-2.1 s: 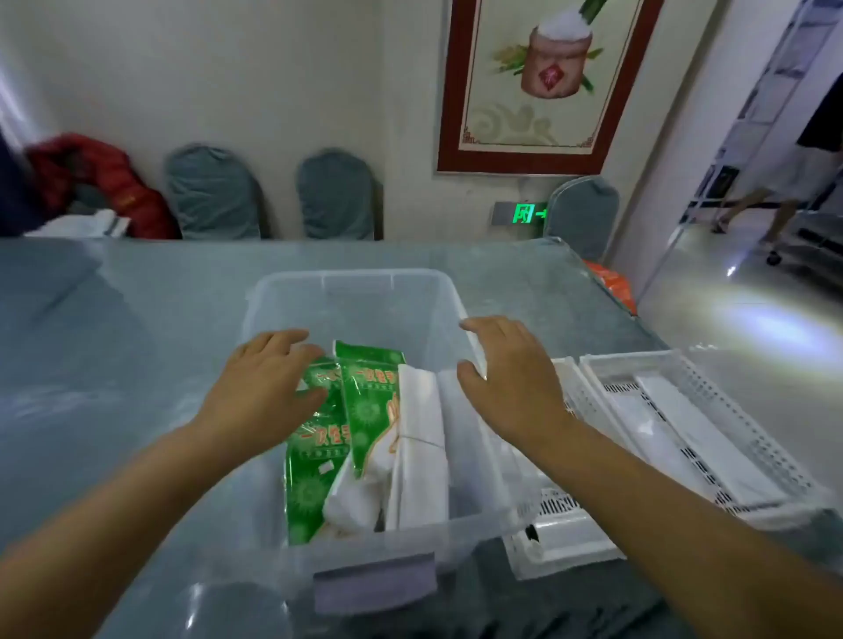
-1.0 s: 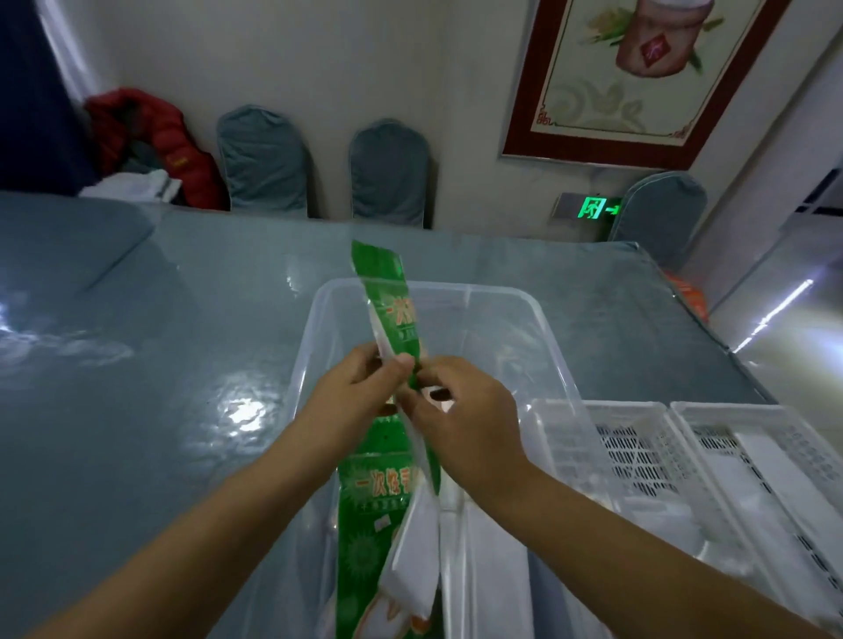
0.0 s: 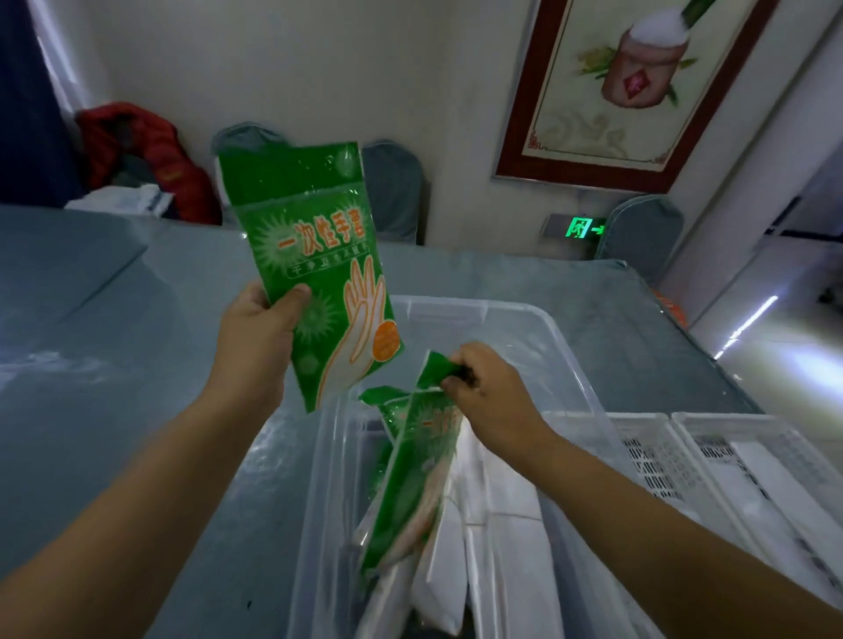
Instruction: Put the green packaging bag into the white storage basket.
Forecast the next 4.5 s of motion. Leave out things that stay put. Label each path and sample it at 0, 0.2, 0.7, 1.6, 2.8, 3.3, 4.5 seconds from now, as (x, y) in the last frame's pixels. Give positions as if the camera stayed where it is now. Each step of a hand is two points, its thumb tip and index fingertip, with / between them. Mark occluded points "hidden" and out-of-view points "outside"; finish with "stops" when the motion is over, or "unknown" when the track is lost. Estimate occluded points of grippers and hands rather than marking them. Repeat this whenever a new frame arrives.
green disposable glove packet: (314, 270) (399, 267) (500, 225) hidden (586, 404) (592, 403) hidden
green disposable glove packet: (415, 468) (431, 353) (521, 399) (771, 364) (624, 445) (623, 444) (643, 459)
left hand: (304, 280)/(308, 273) (367, 294)/(382, 286) (520, 364)/(523, 337) (716, 338)/(704, 350) (646, 483)/(619, 422) (657, 478)/(628, 425) (684, 352)/(672, 333)
right hand: (444, 381)/(444, 382) (459, 298)/(461, 293) (511, 252)/(518, 239) (768, 385)/(774, 370) (631, 436)/(615, 406) (644, 406)/(651, 412) (695, 371)/(685, 355)

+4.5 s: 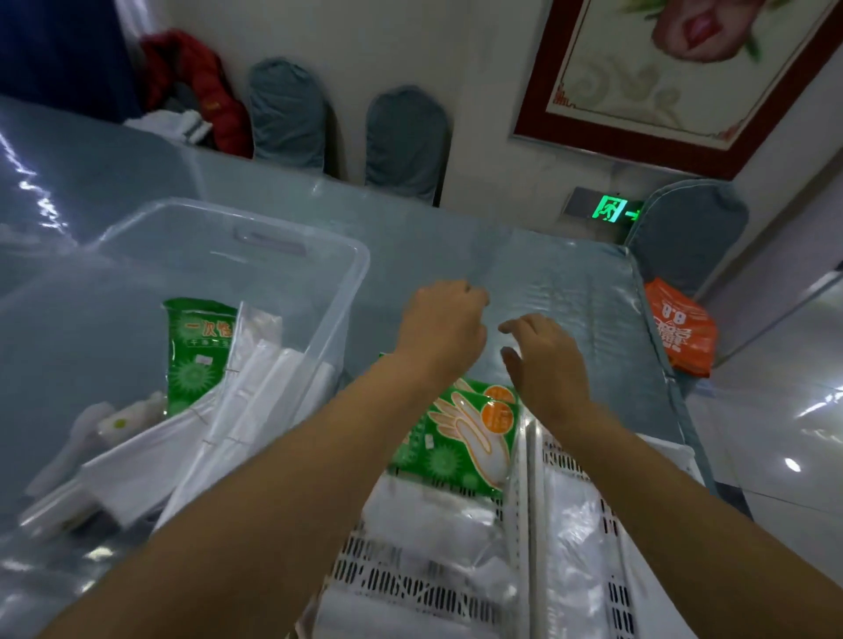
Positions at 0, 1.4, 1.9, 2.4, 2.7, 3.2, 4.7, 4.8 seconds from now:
green disposable glove packet: (200, 356) (176, 289) (181, 170) (466, 263) (483, 357) (451, 412) (437, 442) (441, 481)
crumpled clear plastic bags: (435, 530) (435, 530) (435, 530) (435, 530) (435, 530) (435, 530) (435, 530) (449, 509)
left hand: (474, 317)/(479, 295) (66, 295)/(83, 285) (87, 150)/(64, 135) (398, 284)/(396, 267) (443, 338)/(417, 310) (419, 528)/(440, 489) (419, 525)/(434, 488) (421, 530)/(430, 498)
right hand: (509, 351)/(504, 329) (148, 301)/(143, 313) (183, 222)/(188, 169) (506, 315)/(513, 303) (528, 385)/(531, 381) (498, 411)/(502, 403) (466, 471)/(471, 454) (458, 515)/(460, 479)

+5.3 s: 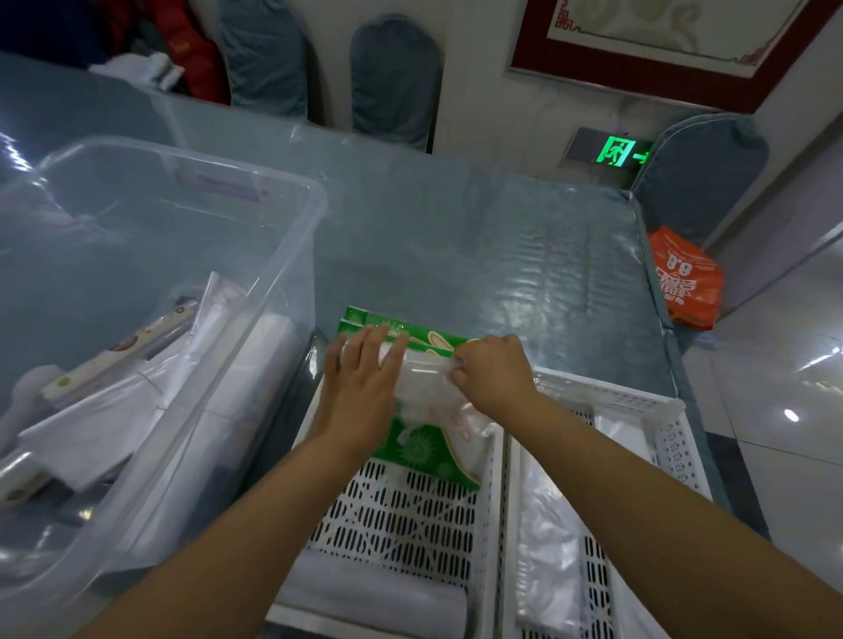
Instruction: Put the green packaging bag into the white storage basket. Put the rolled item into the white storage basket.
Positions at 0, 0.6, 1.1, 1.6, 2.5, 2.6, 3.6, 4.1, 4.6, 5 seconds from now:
crumpled clear plastic bags: (424, 389) (424, 380) (436, 391) (410, 378) stops
white labelled roll of bags: (119, 356) (119, 356) (119, 356) (119, 356) (105, 372) (116, 375) (199, 256) (211, 251) (217, 246) (298, 265)
white labelled roll of bags: (12, 448) (12, 448) (12, 448) (12, 448) (12, 448) (12, 448) (12, 448) (20, 449) (35, 362) outside
left hand: (389, 395)/(400, 326) (396, 392)/(419, 342) (401, 397)/(425, 338) (365, 310)/(394, 288) outside outside (45, 343)/(57, 336) (116, 400)/(107, 383) (141, 320)/(114, 287) (59, 188)/(21, 142)
right hand: (457, 365)/(463, 369) (439, 394)/(449, 364) (466, 398)/(475, 363) (442, 352)/(435, 317) (87, 333)/(85, 324) (96, 342)/(94, 329) (184, 266)/(182, 230) (202, 271)/(199, 223) (204, 274)/(204, 223) (260, 313)/(293, 267)

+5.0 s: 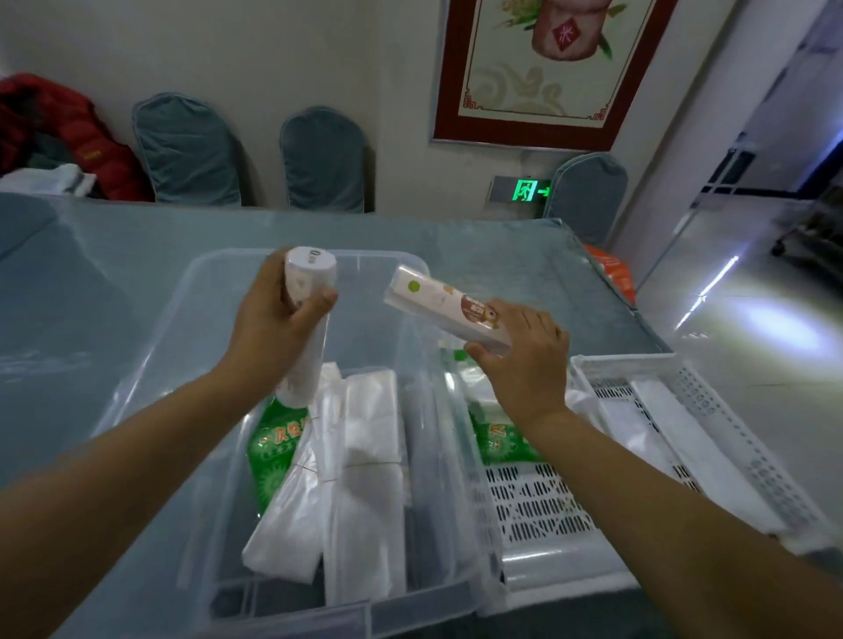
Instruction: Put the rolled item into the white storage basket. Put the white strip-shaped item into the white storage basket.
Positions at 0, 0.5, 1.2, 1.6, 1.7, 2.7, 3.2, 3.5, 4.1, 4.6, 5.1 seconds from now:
white labelled roll of bags: (454, 312) (538, 496) (554, 514) stops
white labelled roll of bags: (306, 329) (606, 264) (553, 465) (570, 474) (572, 475) (551, 490) stops
thick banded bundle of white bags: (366, 481) (366, 481) (366, 481) (366, 481) (366, 481) (366, 481) (366, 481) (366, 484) (354, 485) (353, 479) (341, 478)
left hand: (332, 288)/(312, 259) (583, 190)/(563, 182) (577, 474)/(584, 432) (553, 466)/(542, 450) (556, 469)/(544, 452) (595, 366)/(576, 359) (216, 371)/(222, 354) (192, 415)/(204, 400) (186, 412)/(202, 399) (186, 402)/(204, 392) (190, 403)/(203, 393)
right hand: (464, 349)/(487, 308) (581, 524)/(567, 481) (648, 462)/(643, 455) (627, 459)/(619, 455) (612, 465)/(599, 453) (570, 375)/(559, 369) (342, 424)/(322, 420) (370, 470)/(327, 478) (332, 468)/(323, 474) (352, 472)/(317, 465) (324, 449)/(292, 447)

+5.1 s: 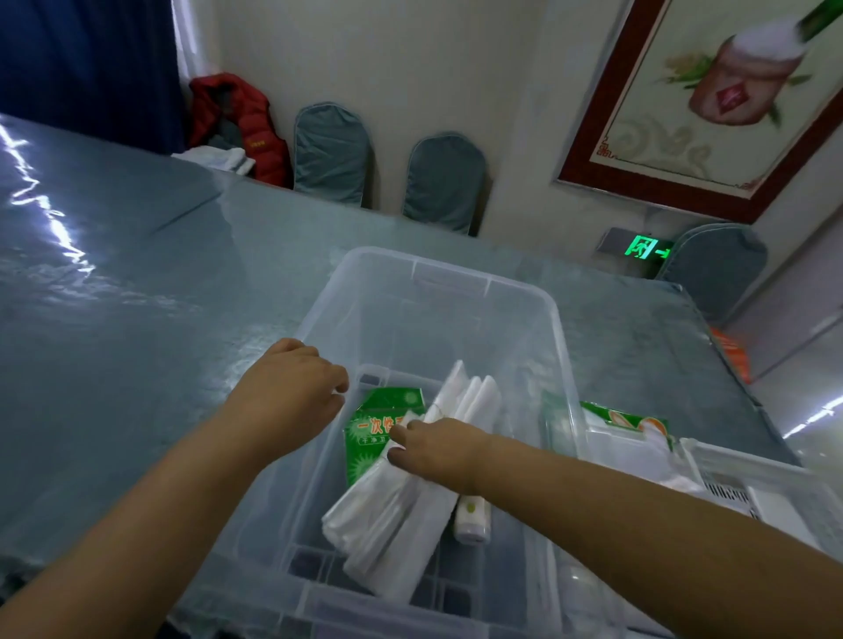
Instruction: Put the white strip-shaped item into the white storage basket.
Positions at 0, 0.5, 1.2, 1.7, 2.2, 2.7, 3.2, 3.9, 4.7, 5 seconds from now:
thick banded bundle of white bags: (428, 487) (431, 488) (440, 405) (569, 236) (810, 408) outside outside outside outside outside
flat folded white bag strip: (784, 516) (784, 516) (784, 516) (784, 516) (784, 516) (784, 516) (821, 601) (837, 606) (799, 550) (806, 553)
left hand: (344, 379)/(352, 373) (341, 377)/(349, 375) (341, 347)/(352, 364) (510, 225)/(521, 223) (823, 397)/(793, 381) outside (839, 602)/(839, 596) outside (817, 530)/(824, 524) (817, 532)/(820, 529)
right hand: (429, 455)/(400, 444) (451, 472)/(406, 451) (468, 395)/(454, 385) (564, 247)/(581, 231) (842, 364)/(817, 362) outside outside outside outside (824, 581)/outside

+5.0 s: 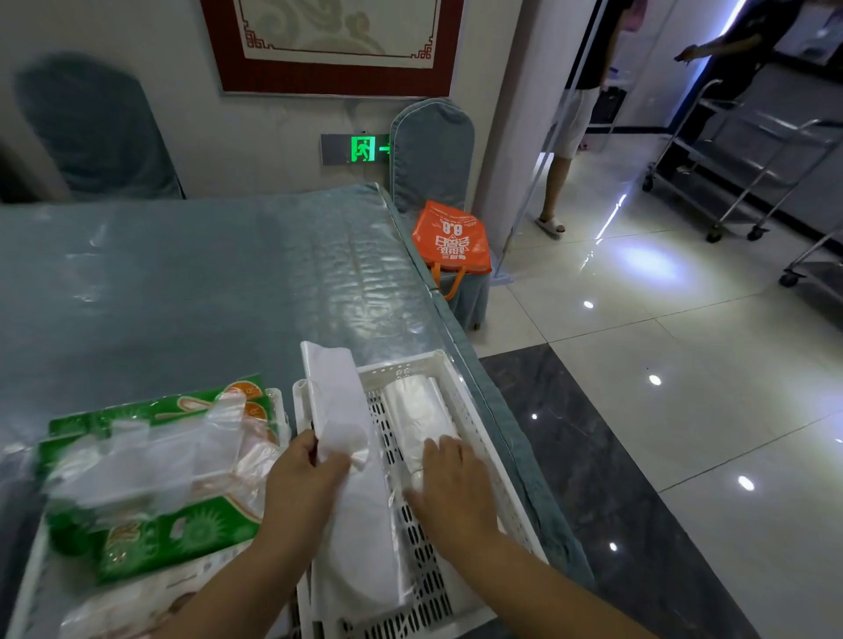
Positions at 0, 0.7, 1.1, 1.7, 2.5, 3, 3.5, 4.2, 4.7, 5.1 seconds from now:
thick banded bundle of white bags: (441, 481) (450, 474) (447, 468) (420, 418) (420, 418) (420, 418) hidden hidden hidden hidden
flat folded white bag strip: (350, 481) (366, 478) (393, 481) (470, 471) (458, 470) (458, 470) hidden hidden hidden hidden
left hand: (342, 460)/(343, 456) (360, 456)/(364, 445) (388, 460)/(394, 448) (471, 461)/(442, 439) (419, 447)/(409, 408) outside outside outside outside outside
right hand: (404, 482)/(428, 436) (416, 498)/(434, 432) (433, 476)/(445, 432) (517, 470)/(511, 451) (456, 441)/(441, 425) (27, 467)/outside outside outside outside outside

